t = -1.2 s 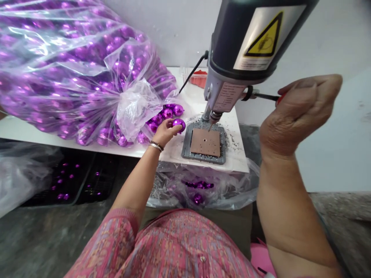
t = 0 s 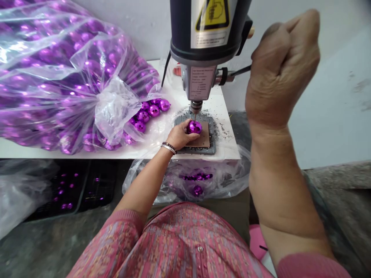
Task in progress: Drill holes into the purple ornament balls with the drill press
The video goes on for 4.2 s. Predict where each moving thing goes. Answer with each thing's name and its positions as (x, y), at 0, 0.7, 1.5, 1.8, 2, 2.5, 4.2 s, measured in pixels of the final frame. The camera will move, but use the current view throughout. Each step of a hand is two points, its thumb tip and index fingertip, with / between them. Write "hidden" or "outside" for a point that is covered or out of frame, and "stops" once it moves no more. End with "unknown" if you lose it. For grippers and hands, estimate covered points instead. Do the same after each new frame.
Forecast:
purple ornament ball: (195, 128) (195, 129) (198, 160) hidden hidden hidden hidden
purple ornament ball: hidden hidden hidden hidden hidden (165, 131) (195, 128)
drill press lever with red knob: (243, 70) (238, 90) (247, 75) (245, 77) (245, 77) (243, 79) (244, 53)
left hand: (198, 136)/(194, 122) (198, 136)/(194, 122) (163, 126)/(164, 118) unknown
right hand: (269, 27)/(277, 50) (245, 100)/(240, 102) (289, 37)/(257, 64) (287, 33)/(257, 65) (286, 36)/(262, 67) (282, 53)/(255, 70) outside

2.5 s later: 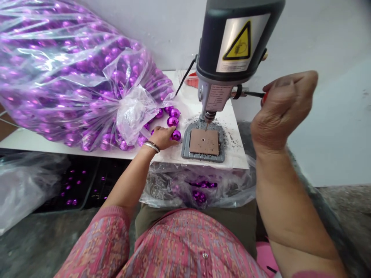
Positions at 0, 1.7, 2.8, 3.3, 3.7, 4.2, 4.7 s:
purple ornament ball: (176, 136) (204, 135) (205, 136) (195, 165) hidden hidden hidden
purple ornament ball: hidden (172, 134) (172, 134) (174, 133) (175, 132) (188, 131) (199, 132)
drill press lever with red knob: (256, 94) (260, 73) (250, 102) (254, 97) stops
left hand: (176, 141)/(174, 128) (207, 143)/(203, 128) (207, 143)/(203, 130) (182, 137)/(181, 130) (178, 131)/(174, 131) (188, 126)/(188, 127) (204, 136)/(200, 128)
right hand: (294, 79)/(269, 89) (290, 9)/(299, 33) (275, 104)/(259, 110) (291, 84)/(269, 93) (292, 84)/(270, 95) (289, 87)/(266, 97) (287, 88)/(266, 100)

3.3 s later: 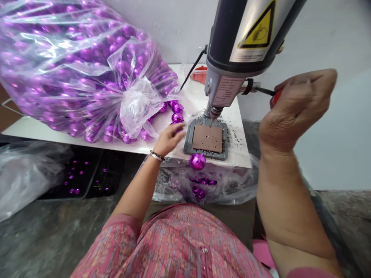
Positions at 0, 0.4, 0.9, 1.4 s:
purple ornament ball: (177, 128) (178, 127) (192, 126) (203, 128)
left hand: (186, 132)/(185, 125) (182, 126)/(177, 126) (192, 121)/(192, 122) (208, 132)/(204, 124)
right hand: (310, 77)/(284, 88) (311, 78)/(284, 90) (308, 80)/(280, 92) (306, 81)/(279, 95)

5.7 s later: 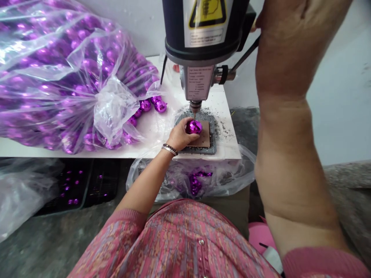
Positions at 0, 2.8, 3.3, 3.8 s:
purple ornament ball: (161, 107) (182, 125) (191, 125) (195, 128)
left hand: (197, 136)/(193, 120) (188, 128)/(187, 123) (194, 133)/(191, 122) (196, 136)/(195, 120)

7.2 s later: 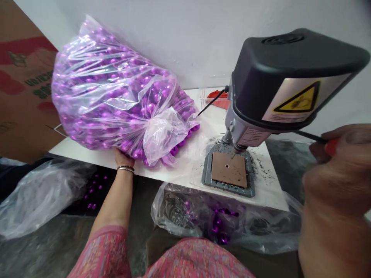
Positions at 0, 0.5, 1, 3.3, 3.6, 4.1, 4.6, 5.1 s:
drill press lever with red knob: hidden hidden (306, 139) hidden (313, 108) (301, 138) (298, 143) (306, 133)
large clear bag of purple balls: (119, 99) (117, 96) hidden (142, 120) stops
left hand: (113, 139)/(126, 134) (131, 141)/(134, 139) unknown

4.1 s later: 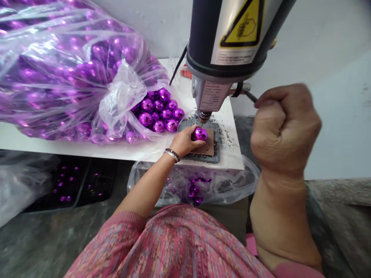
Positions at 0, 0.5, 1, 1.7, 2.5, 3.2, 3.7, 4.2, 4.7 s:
purple ornament ball: (172, 125) (172, 125) (172, 125) (174, 124) (193, 134) (199, 133) (199, 135) (200, 135) (183, 167)
drill press lever with red knob: (252, 97) (250, 103) (256, 90) (254, 93) (265, 81) (262, 87) (250, 99) (255, 95) (258, 88)
left hand: (204, 143)/(201, 131) (203, 143)/(201, 131) (201, 148)/(200, 133) (176, 132)/(172, 119) (195, 141)/(193, 128) (198, 141)/(200, 125) (200, 143)/(201, 127) (200, 143)/(201, 127) (160, 126)/(162, 120)
right hand: (270, 104)/(255, 105) (258, 114)/(244, 115) (291, 65)/(259, 94) (291, 76)/(263, 99) (317, 2)/(278, 67) (298, 47)/(279, 84) (266, 107)/(253, 114) (281, 86)/(257, 106) (317, 46)/(269, 87)

